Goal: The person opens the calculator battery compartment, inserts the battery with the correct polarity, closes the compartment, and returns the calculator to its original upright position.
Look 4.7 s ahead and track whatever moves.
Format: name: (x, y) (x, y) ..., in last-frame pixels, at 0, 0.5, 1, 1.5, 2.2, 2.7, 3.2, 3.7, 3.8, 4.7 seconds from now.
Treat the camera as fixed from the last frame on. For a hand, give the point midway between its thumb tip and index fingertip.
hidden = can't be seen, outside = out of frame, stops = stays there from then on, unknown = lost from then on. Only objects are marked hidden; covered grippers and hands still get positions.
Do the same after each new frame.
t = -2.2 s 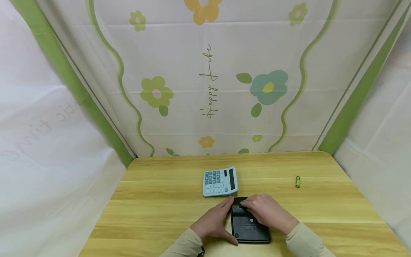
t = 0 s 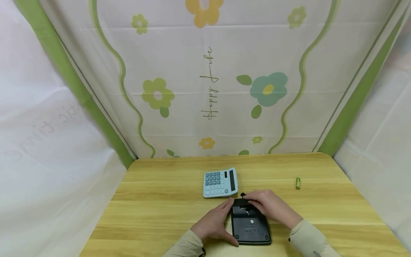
black battery cover: (246, 198) (247, 199) (254, 191) (264, 189) (273, 194) stops
right hand: (247, 202) (249, 203) (255, 198) (264, 196) (272, 199) (275, 200) (275, 196) (293, 177) (296, 175) (302, 183)

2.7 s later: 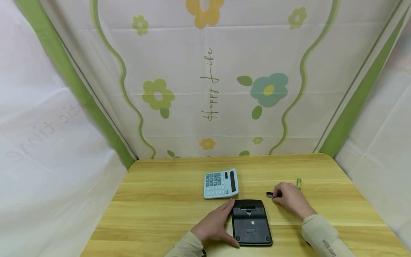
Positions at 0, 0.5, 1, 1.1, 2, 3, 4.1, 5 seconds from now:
green battery: (299, 183) (299, 183) (299, 183) (299, 183) (300, 183) (295, 177) (293, 175) (286, 178)
right hand: (275, 201) (276, 197) (294, 178) (296, 176) (303, 184) (294, 179) (291, 177) (279, 182)

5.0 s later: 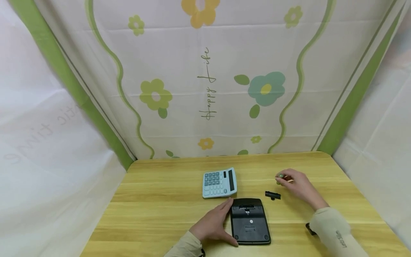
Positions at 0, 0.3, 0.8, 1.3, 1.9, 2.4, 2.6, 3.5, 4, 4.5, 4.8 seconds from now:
green battery: (284, 176) (266, 181) (246, 199) (243, 204) (242, 205) hidden hidden hidden (242, 209) (246, 209) (247, 209)
right hand: (278, 180) (261, 185) (243, 204) (241, 208) (242, 208) (241, 214) (241, 216) (241, 215) (242, 215) (247, 214) (251, 216)

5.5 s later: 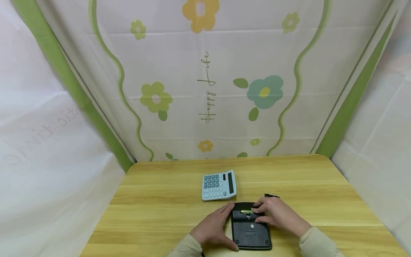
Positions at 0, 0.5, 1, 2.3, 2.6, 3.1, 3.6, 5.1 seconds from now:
black battery cover: (272, 196) (272, 197) (272, 197) (272, 195) (271, 192) (271, 188) (269, 186) (253, 198)
right hand: (254, 219) (259, 209) (273, 197) (271, 201) (269, 198) (267, 191) (265, 186) (255, 202)

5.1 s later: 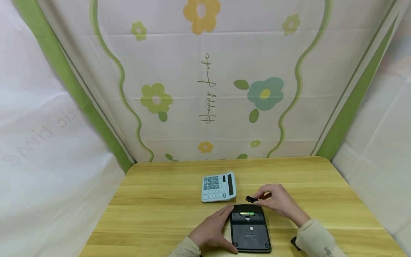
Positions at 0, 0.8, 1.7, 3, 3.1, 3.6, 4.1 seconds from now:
black battery cover: (253, 200) (247, 209) (244, 213) stops
right hand: (254, 204) (246, 214) (246, 219) (248, 219) (248, 220) (250, 214) (254, 206)

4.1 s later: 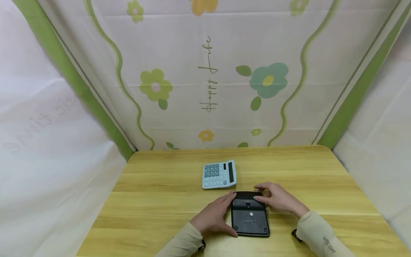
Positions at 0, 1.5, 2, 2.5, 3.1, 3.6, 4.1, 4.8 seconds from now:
black calculator: (250, 214) (239, 211) (236, 212) (236, 214) (236, 214) (234, 219) stops
left hand: (238, 215) (240, 195) (236, 194) (233, 197) (229, 203) (227, 211) (226, 216) (225, 215)
right hand: (255, 194) (237, 189) (237, 191) (235, 199) (232, 207) (233, 208) (234, 212) (242, 217)

